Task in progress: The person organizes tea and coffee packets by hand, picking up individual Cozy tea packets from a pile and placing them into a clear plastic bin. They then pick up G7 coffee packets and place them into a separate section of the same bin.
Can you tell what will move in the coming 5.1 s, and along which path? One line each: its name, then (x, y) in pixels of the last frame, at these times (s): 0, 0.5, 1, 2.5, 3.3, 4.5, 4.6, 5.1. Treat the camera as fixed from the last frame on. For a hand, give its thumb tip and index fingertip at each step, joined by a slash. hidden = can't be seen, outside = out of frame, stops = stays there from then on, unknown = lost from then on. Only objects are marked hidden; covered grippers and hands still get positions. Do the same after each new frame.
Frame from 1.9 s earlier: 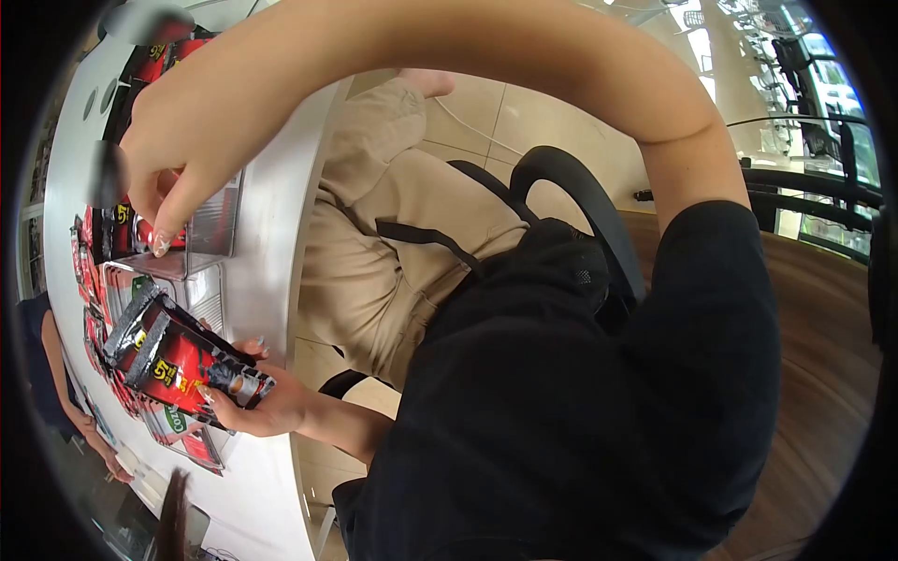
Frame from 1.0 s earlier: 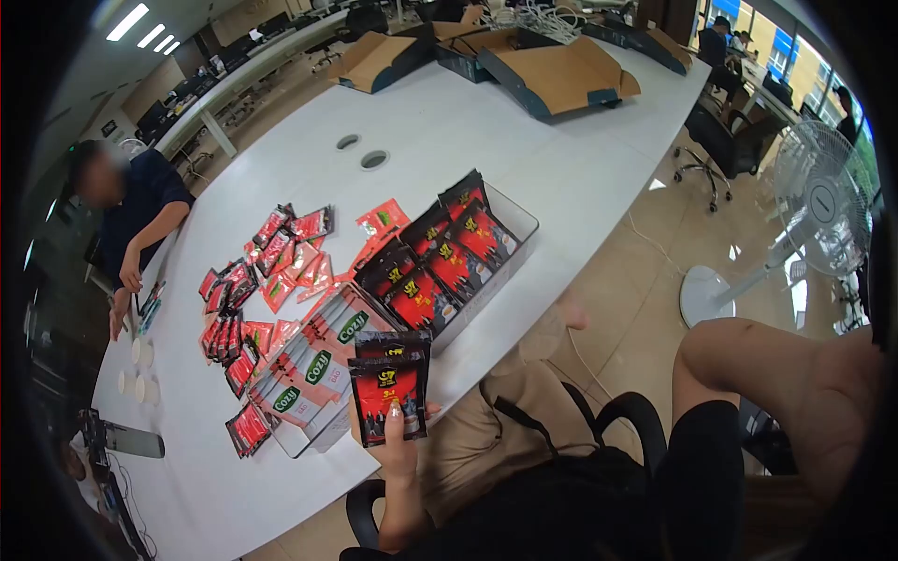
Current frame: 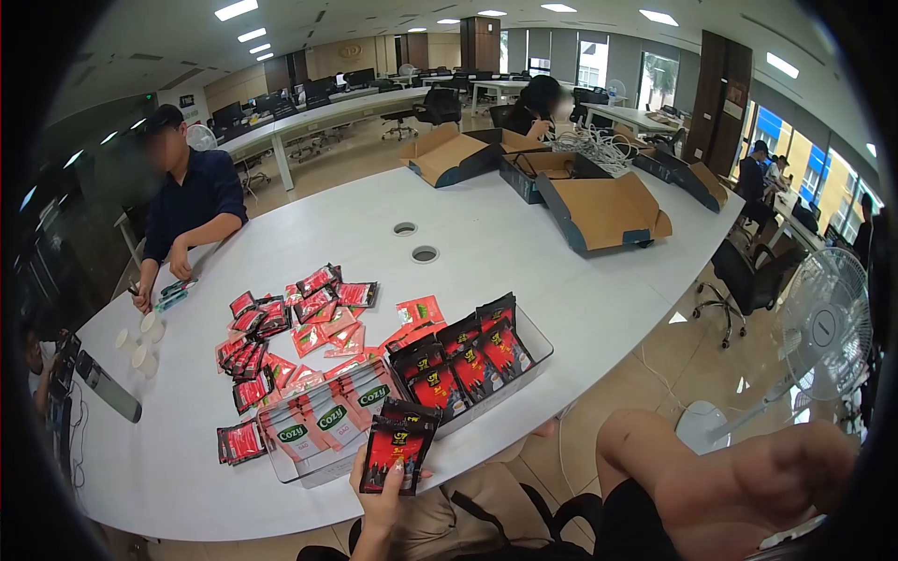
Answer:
black and red G7 coffee packets: (397, 452) (397, 448) (397, 446) (413, 439) (415, 438) (482, 355) hidden hidden
left hand: (396, 462)/(387, 440) (397, 462)/(385, 438) (399, 464)/(384, 438) (405, 466)/(400, 440) (408, 464)/(402, 438) (417, 466)/(417, 440) (412, 465)/(410, 436) (408, 466)/(406, 436)

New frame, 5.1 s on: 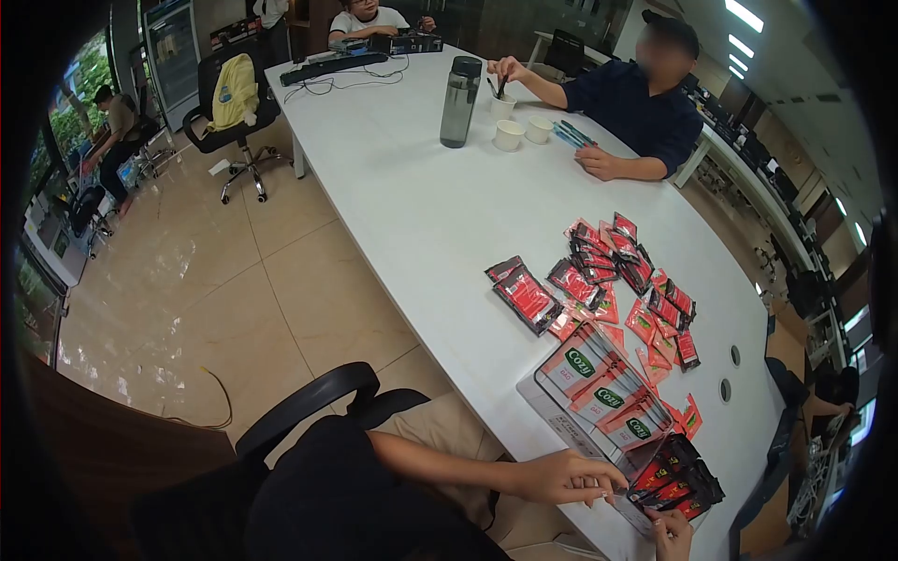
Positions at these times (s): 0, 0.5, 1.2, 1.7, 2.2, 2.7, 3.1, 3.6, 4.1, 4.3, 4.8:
left hand: (594, 493)/(624, 482) (595, 493)/(619, 485) (600, 494)/(614, 487) (599, 499)/(611, 493) (602, 498)/(613, 494) (554, 449)/(567, 442) (549, 407)/(575, 373) (543, 404)/(561, 392) stops
right hand: (656, 521)/(650, 525) (667, 513)/(659, 512) (670, 511)/(664, 506) (657, 519)/(663, 505) (687, 541)/(691, 520) outside/(697, 556) (725, 553)/(705, 552) (706, 358)/(707, 361) (652, 355)/(658, 353) (657, 351)/(660, 348) (661, 360)/(675, 351)

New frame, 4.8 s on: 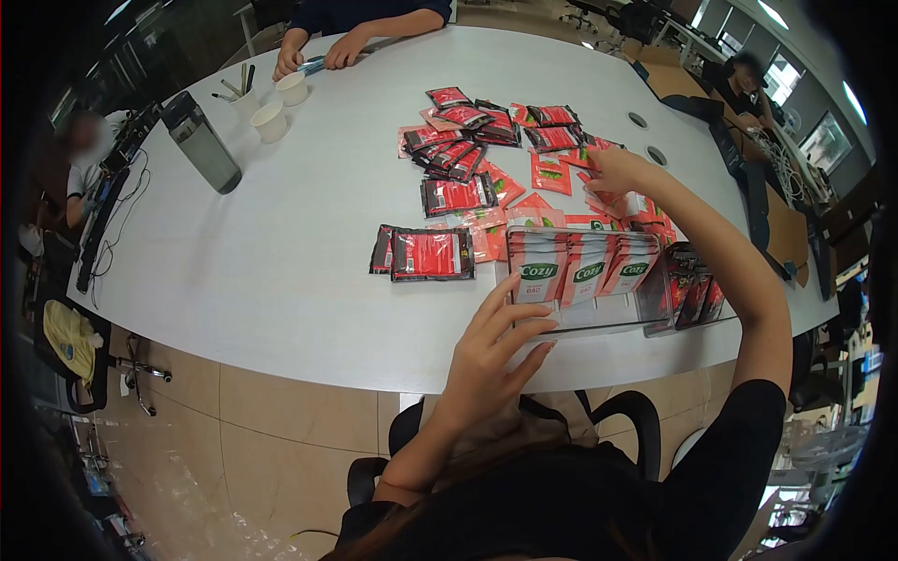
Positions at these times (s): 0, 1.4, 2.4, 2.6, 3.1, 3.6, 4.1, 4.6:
red Cozy tea packet: hidden hidden (649, 212) (643, 212) (643, 200) (691, 203) (567, 382) (548, 362)
red Cozy tea packet: hidden hidden hidden hidden hidden (689, 192) (534, 372) (464, 368)
red Cozy tea packet: hidden hidden hidden hidden hidden hidden (544, 374) (495, 337)
left hand: (545, 344)/(552, 328) (544, 346)/(551, 330) (542, 346)/(553, 327) (543, 344)/(552, 327) (448, 560)/(438, 525) unknown
right hand: (589, 185)/(593, 166) (543, 172)/(510, 160) (639, 210)/(664, 215) (633, 211)/(654, 211) (651, 187)/(659, 194) (705, 219)/(701, 185) (567, 385)/(557, 361) (567, 347)/(567, 297)

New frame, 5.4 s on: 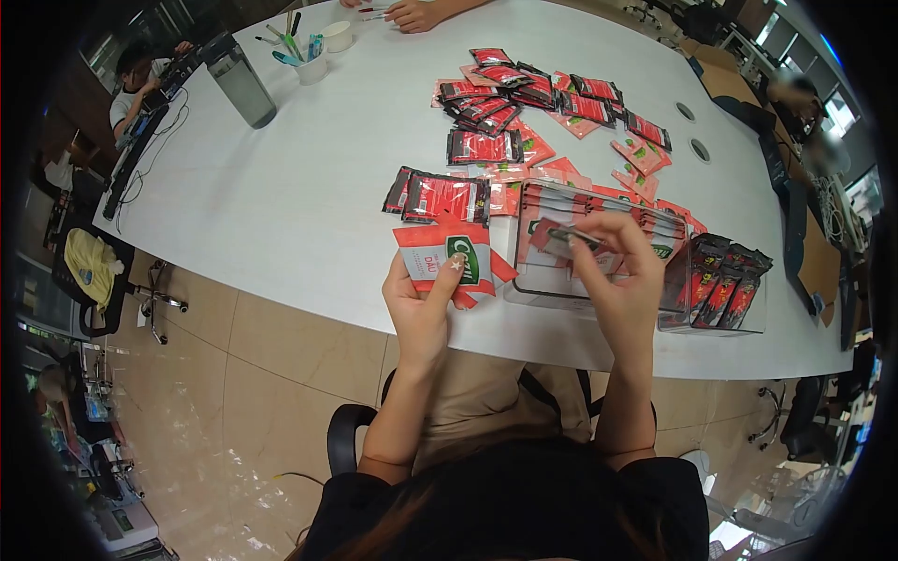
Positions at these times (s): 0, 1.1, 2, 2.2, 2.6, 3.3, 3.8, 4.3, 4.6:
red Cozy tea packet: (442, 259) (495, 276) (598, 262) (593, 267) (600, 256) stops
red Cozy tea packet: (466, 269) (472, 271) (482, 277) (482, 277) (481, 276) (494, 280) (628, 272) (651, 267) (652, 265)
left hand: (452, 260)/(443, 244) (490, 282)/(472, 250) (496, 292)/(471, 254) (498, 292)/(472, 255) (496, 292)/(471, 255) (504, 297)/(475, 244) (520, 314)/(517, 277) (511, 299)/(515, 276) (510, 299)/(514, 276)
right hand: (576, 246)/(584, 226) (532, 291)/(543, 257) (628, 273)/(611, 237) (611, 283)/(601, 260) (592, 285)/(590, 281) (585, 284)/(594, 266) (664, 271)/(664, 253) (637, 281)/(643, 264) (609, 305)/(614, 273)

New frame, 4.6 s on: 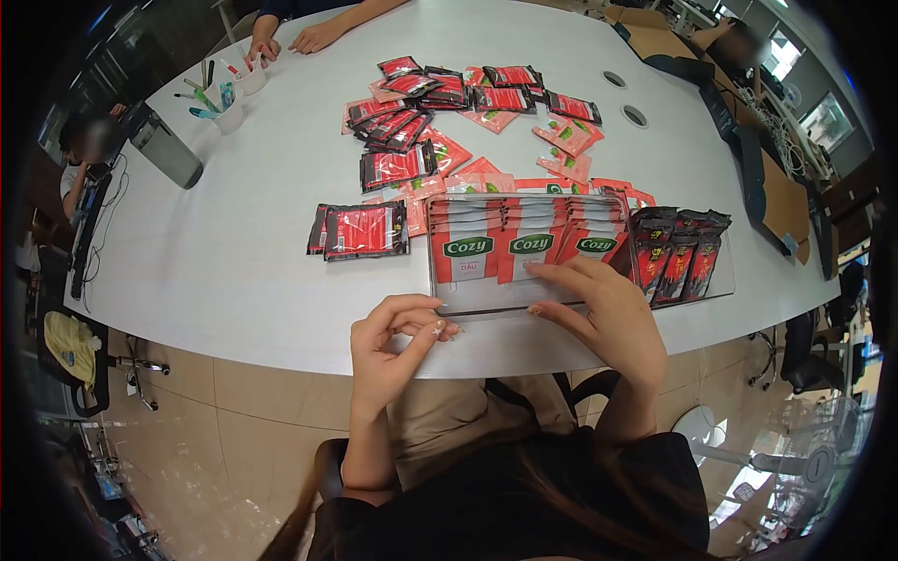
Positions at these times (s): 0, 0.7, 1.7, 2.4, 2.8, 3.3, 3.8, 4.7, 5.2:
left hand: (434, 324)/(434, 301) (422, 321)/(425, 302) outside outside unknown
right hand: (541, 311)/(544, 274) (630, 289)/(643, 250) unknown

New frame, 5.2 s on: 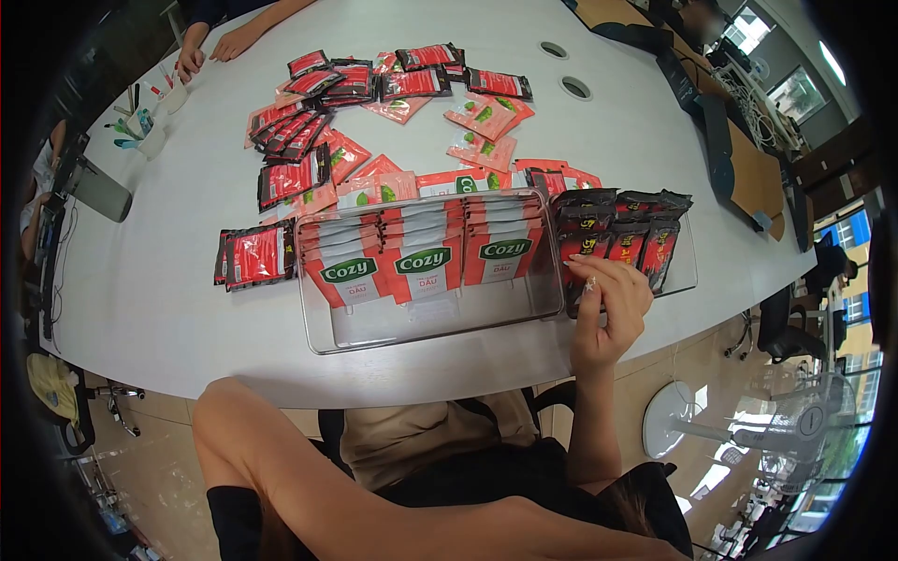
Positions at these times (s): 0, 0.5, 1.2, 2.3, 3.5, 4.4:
pink-red tea packet: (540, 167) (540, 167) (540, 167) (540, 167) (532, 168) (483, 130)
left hand: outside outside outside (405, 338)/(402, 330) (407, 343)/(406, 330) (409, 346)/(406, 328)
right hand: (587, 281)/(578, 266) (587, 283)/(576, 267) (586, 285)/(575, 269) (486, 503)/(435, 500) (533, 168)/(541, 171) (499, 130)/(495, 107)

